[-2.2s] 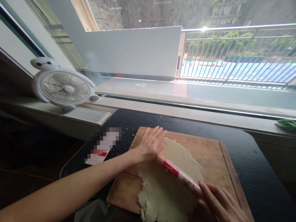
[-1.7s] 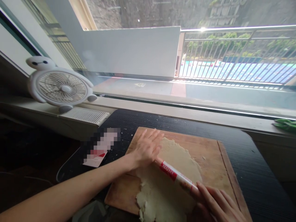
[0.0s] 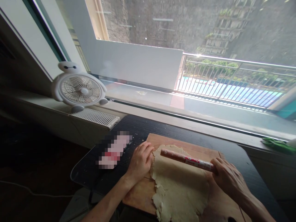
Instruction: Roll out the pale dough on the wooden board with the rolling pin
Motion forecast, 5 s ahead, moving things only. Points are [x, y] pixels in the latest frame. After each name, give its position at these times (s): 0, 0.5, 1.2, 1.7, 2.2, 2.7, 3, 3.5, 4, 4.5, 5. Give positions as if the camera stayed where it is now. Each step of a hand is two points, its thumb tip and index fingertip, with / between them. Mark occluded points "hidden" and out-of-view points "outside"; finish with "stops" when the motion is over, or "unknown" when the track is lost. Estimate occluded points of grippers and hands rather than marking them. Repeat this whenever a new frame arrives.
wooden rolling pin with red and white label: [189, 161] [188, 157] [188, 168] [189, 174] [187, 176] [182, 177] [185, 167] [185, 167] [186, 170] [190, 169] [191, 164]
left hand: [150, 154]/[156, 150] [149, 154]/[156, 149] [174, 149]/[173, 140] [175, 152]/[175, 143] [173, 153]/[175, 145] [171, 159]/[174, 150] [178, 141]/[179, 138] [180, 142]/[180, 136] [176, 150]/[179, 141] [176, 150]/[177, 141] [179, 144]/[180, 138]
right hand: [217, 169]/[215, 170] [214, 158]/[212, 159] [214, 178]/[206, 174] [212, 195]/[204, 180] unknown

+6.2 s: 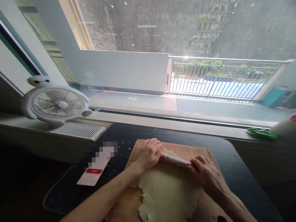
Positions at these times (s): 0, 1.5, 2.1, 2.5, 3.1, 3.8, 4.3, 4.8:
wooden rolling pin with red and white label: [176, 161] [143, 170] [140, 168] [142, 169] [141, 169] [151, 168] [149, 162] [145, 162]
left hand: [162, 147]/[163, 146] [128, 186]/[130, 173] [126, 185]/[128, 171] [125, 185]/[128, 173] [128, 186]/[129, 173] [128, 178]/[136, 167] [131, 174]/[134, 162] [124, 173]/[122, 156]
right hand: [192, 166]/[191, 165] [151, 148]/[151, 140] [148, 144]/[149, 140] [147, 145]/[148, 145] [148, 145]/[150, 140] [176, 169]/[174, 158] [163, 142]/[165, 135] [165, 144]/[165, 140]

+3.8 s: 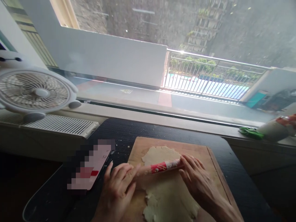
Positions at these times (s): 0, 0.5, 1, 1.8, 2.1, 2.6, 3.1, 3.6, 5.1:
wooden rolling pin with red and white label: [155, 168] [151, 161] [148, 161] [149, 161] [152, 167] [152, 162] [159, 176] [160, 173] [162, 183]
left hand: [129, 180]/[139, 168] [133, 175]/[136, 163] [125, 175]/[123, 157] [136, 175]/[137, 162] [138, 178]/[138, 165] [138, 178]/[138, 165] [143, 184]/[150, 172] [145, 184]/[144, 169] [143, 181]/[141, 172]
right hand: [182, 169]/[178, 157] [165, 140]/[166, 133] [167, 143]/[166, 139] [165, 138]/[166, 135] [175, 154]/[174, 147] [171, 143]/[169, 140] [181, 152]/[177, 148] [179, 153]/[178, 146] [190, 187]/[190, 169]

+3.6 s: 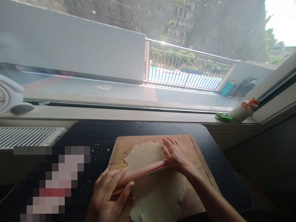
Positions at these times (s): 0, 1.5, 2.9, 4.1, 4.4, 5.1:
wooden rolling pin with red and white label: [145, 171] [147, 181] [147, 193] [147, 206] [148, 213] [149, 216]
left hand: [129, 187]/[126, 172] [125, 185]/[124, 175] [121, 182]/[122, 174] [116, 201]/[118, 192] [116, 206]/[121, 196] [113, 216]/[123, 201]
right hand: [164, 147]/[163, 140] [176, 178]/[174, 161] [176, 183]/[172, 169] [168, 205]/[166, 183] [168, 213]/[164, 190] [169, 211]/[160, 197]

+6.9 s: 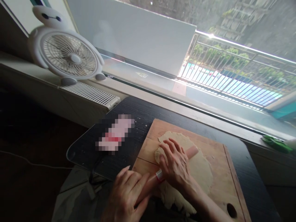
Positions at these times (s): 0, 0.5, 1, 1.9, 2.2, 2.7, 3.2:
wooden rolling pin with red and white label: [164, 173] [159, 165] [150, 157] [151, 160] [146, 153] [147, 151] [163, 157]
left hand: [144, 190]/[151, 176] [138, 182]/[146, 170] [139, 178]/[143, 165] [139, 178]/[145, 163] [134, 176]/[137, 160] [138, 177]/[140, 161] [160, 187]/[163, 167]
right hand: [161, 154]/[158, 145] [154, 144]/[151, 135] [145, 134]/[145, 125] [152, 144]/[149, 135] [143, 135]/[142, 126] [145, 131]/[144, 124] [162, 136]/[155, 128]

